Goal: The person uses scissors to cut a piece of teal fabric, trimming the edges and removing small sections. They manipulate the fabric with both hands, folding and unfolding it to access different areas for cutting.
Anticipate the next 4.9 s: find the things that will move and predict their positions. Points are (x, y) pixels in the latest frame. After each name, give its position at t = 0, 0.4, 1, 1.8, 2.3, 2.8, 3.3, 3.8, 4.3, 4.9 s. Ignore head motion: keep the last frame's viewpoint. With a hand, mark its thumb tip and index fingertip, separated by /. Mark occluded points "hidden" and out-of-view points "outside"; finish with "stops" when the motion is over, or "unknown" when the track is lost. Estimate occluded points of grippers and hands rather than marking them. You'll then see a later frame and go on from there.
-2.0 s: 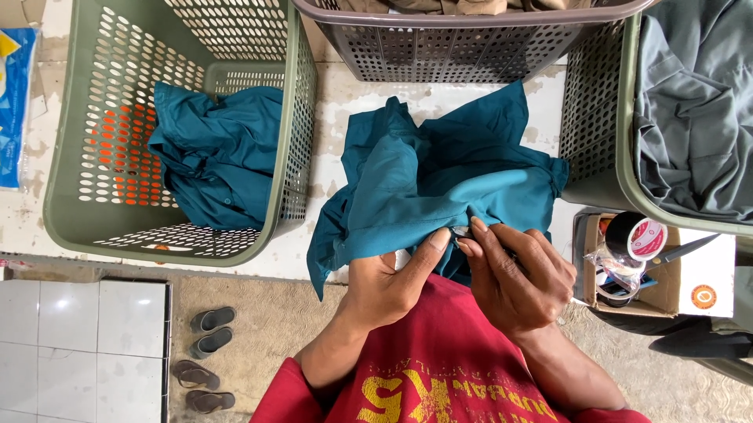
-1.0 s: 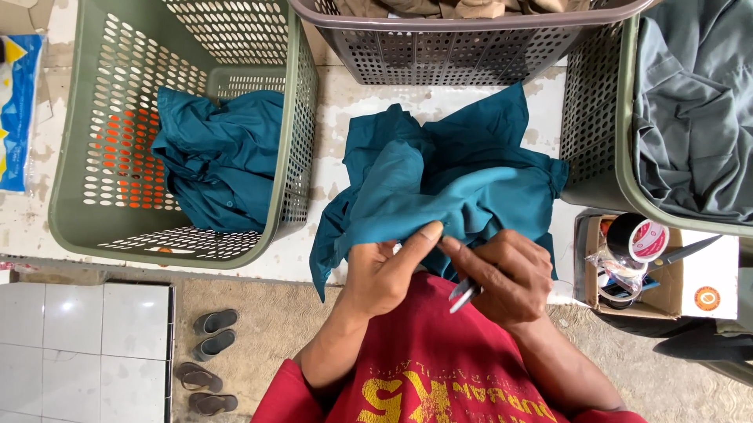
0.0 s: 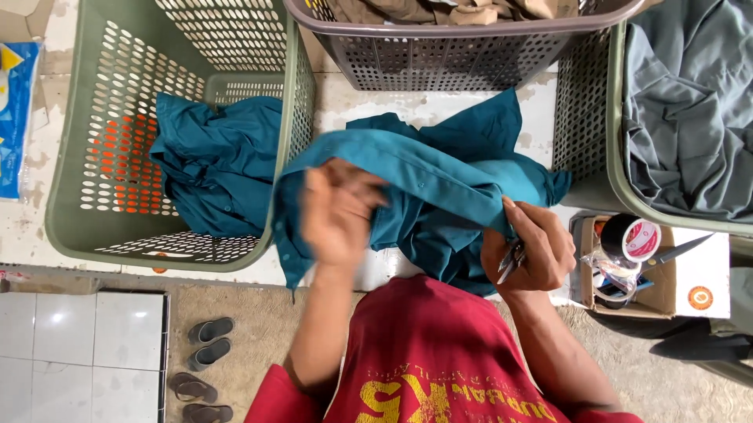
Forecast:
small black thread snips: (511, 258) (511, 254) (502, 250) (495, 242) (480, 229) (475, 228) (475, 228) (473, 230) (472, 233) (474, 236)
left hand: (320, 171)/(345, 185) (396, 192)/(430, 205) (422, 200)/(432, 210) (442, 223)/(453, 223) (446, 234)/(455, 226) (448, 241)/(454, 232) (450, 239)/(454, 233) (456, 232)/(461, 223) stops
right hand: (503, 201)/(499, 205) (502, 211)/(497, 208) (455, 237)/(467, 201) (454, 213)/(449, 215) (481, 236)/(476, 202) (471, 228)/(465, 215) (472, 227)/(466, 215) (477, 229)/(468, 217) (475, 233)/(468, 222) (477, 236)/(471, 226)

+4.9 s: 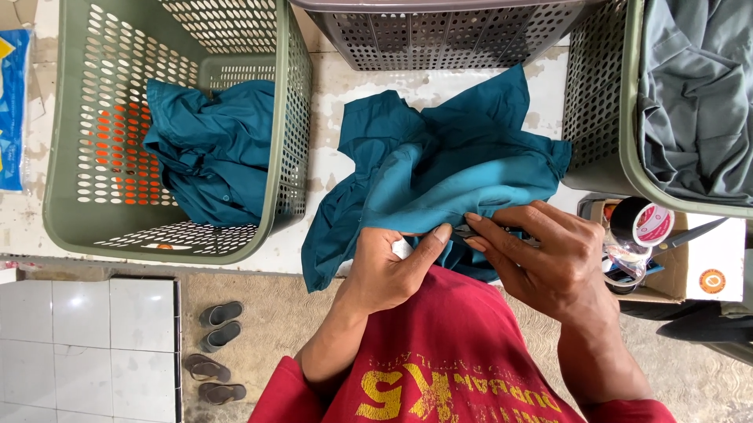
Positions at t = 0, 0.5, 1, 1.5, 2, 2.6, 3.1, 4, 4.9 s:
small black thread snips: (473, 231) (473, 229) (476, 233) (474, 253) (466, 244) (463, 237) (463, 231) (456, 219) (454, 220)
left hand: (457, 229)/(462, 223) (456, 237)/(465, 233) (444, 236)/(438, 236) (442, 258)/(429, 276) (441, 255)/(412, 268) (435, 245)/(426, 250) (436, 240)/(425, 242) (438, 227)/(425, 232) (436, 221)/(440, 217)
right hand: (476, 231)/(470, 221) (475, 229)/(470, 222) (475, 236)/(473, 224) (475, 264)/(474, 237) (472, 261)/(463, 235) (469, 251)/(458, 230) (468, 247)/(460, 225) (467, 235)/(453, 215) (459, 225)/(454, 221)

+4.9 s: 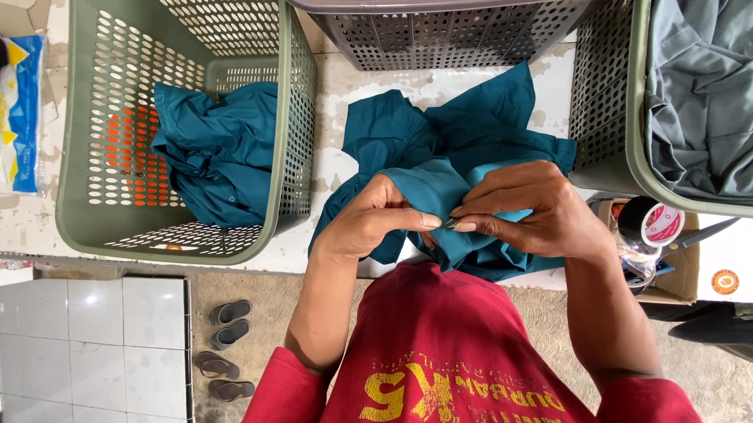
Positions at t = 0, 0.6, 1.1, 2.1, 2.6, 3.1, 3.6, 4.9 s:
small black thread snips: (454, 222) (455, 222) (458, 219) (456, 218) (457, 220) (485, 204) (461, 215) (458, 215)
right hand: (460, 227)/(455, 223) (464, 227)/(457, 221) (468, 227)/(459, 220) (466, 225)/(455, 219) (465, 228)/(456, 223) (465, 217)/(456, 207) (462, 222)/(455, 218) (461, 222)/(454, 218)

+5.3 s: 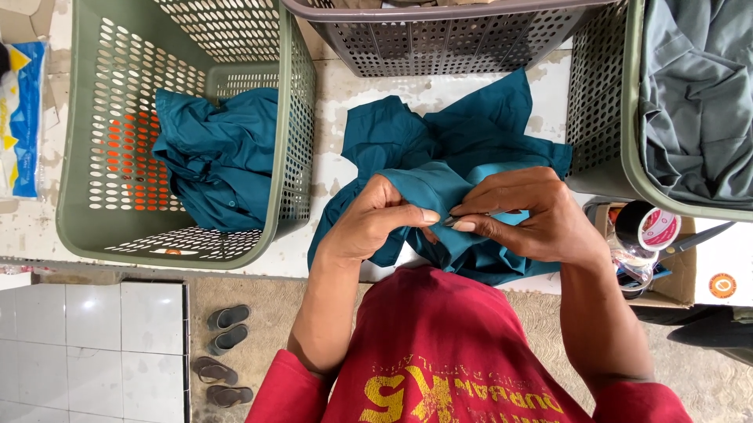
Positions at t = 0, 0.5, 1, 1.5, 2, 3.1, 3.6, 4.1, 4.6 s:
small black thread snips: (456, 220) (477, 212) (504, 224) (538, 223) (503, 230) (479, 253) (500, 231) (466, 221) (464, 219)
left hand: (438, 222)/(444, 220) (438, 221)/(444, 219) (407, 176)/(418, 172) (317, 150)/(335, 157) (396, 169)/(419, 162) (426, 238)/(430, 213) (421, 232)/(438, 208) (425, 232)/(431, 209) (432, 239)/(437, 216)
right hand: (457, 226)/(450, 223) (459, 218)/(454, 215) (433, 229)/(478, 193) (536, 175)/(526, 168) (492, 196)/(490, 182) (439, 218)/(444, 207) (464, 196)/(460, 197) (465, 229)/(466, 204) (461, 227)/(462, 207)

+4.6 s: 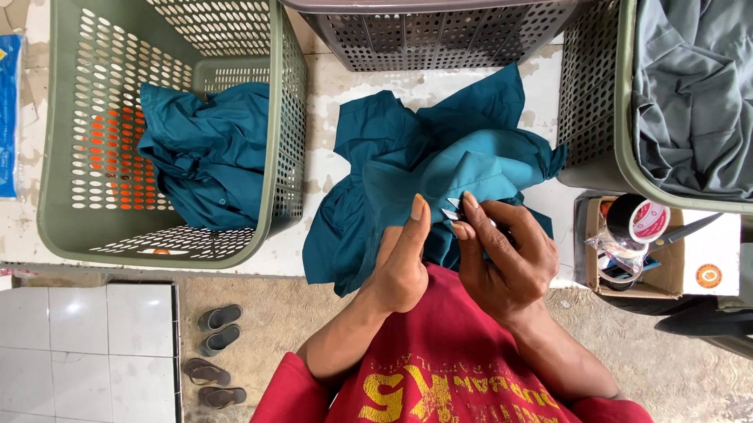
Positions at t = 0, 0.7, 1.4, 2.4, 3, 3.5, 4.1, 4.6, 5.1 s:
teal shirt: (432, 179) (433, 178) (434, 178) (436, 174) (434, 180) (439, 182) (439, 180) (438, 178) (409, 171)
small black thread snips: (462, 213) (464, 211) (466, 212) (527, 207) (496, 237) (527, 262) (538, 232) (508, 218) (519, 190)
left hand: (429, 234)/(434, 211) (428, 233)/(438, 210) (420, 232)/(426, 209) (400, 180)/(431, 185) (430, 176)/(420, 185) (374, 181)/(378, 179) (456, 235)/(442, 176) (360, 141)/(364, 138) (170, 40)/(187, 44)
right hand: (460, 221)/(461, 201) (462, 219)/(463, 203) (464, 219)/(466, 203) (472, 201)/(507, 160) (489, 189)/(479, 192) (514, 215)/(504, 220) (485, 215)/(496, 213) (459, 223)/(467, 216) (484, 191)/(492, 195)

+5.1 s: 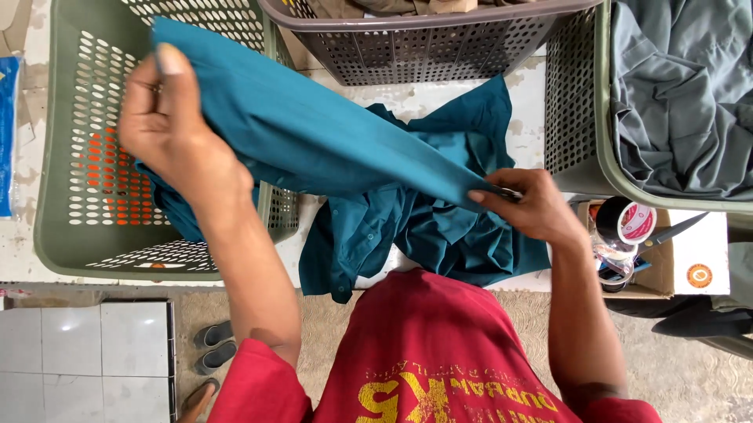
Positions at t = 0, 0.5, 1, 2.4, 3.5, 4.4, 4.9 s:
teal shirt: (400, 176) (430, 184) (430, 192) (418, 192) (425, 202) (432, 206) (434, 206)
small black thread snips: (508, 193) (579, 173) (501, 202) (520, 267) (563, 223) (559, 274) (518, 293)
left hand: (170, 57)/(185, 61) (309, 121)/(276, 99) (394, 163)/(403, 158) (380, 268)/(363, 219) (441, 224)/(444, 214) (450, 266)/(441, 263) (454, 294)/(456, 285)
right hand: (474, 195)/(483, 199) (534, 139)/(541, 143) (434, 228)/(473, 148) (473, 198)/(475, 212) (488, 213)/(503, 200) (560, 298)/(551, 240) (509, 308)/(499, 261)

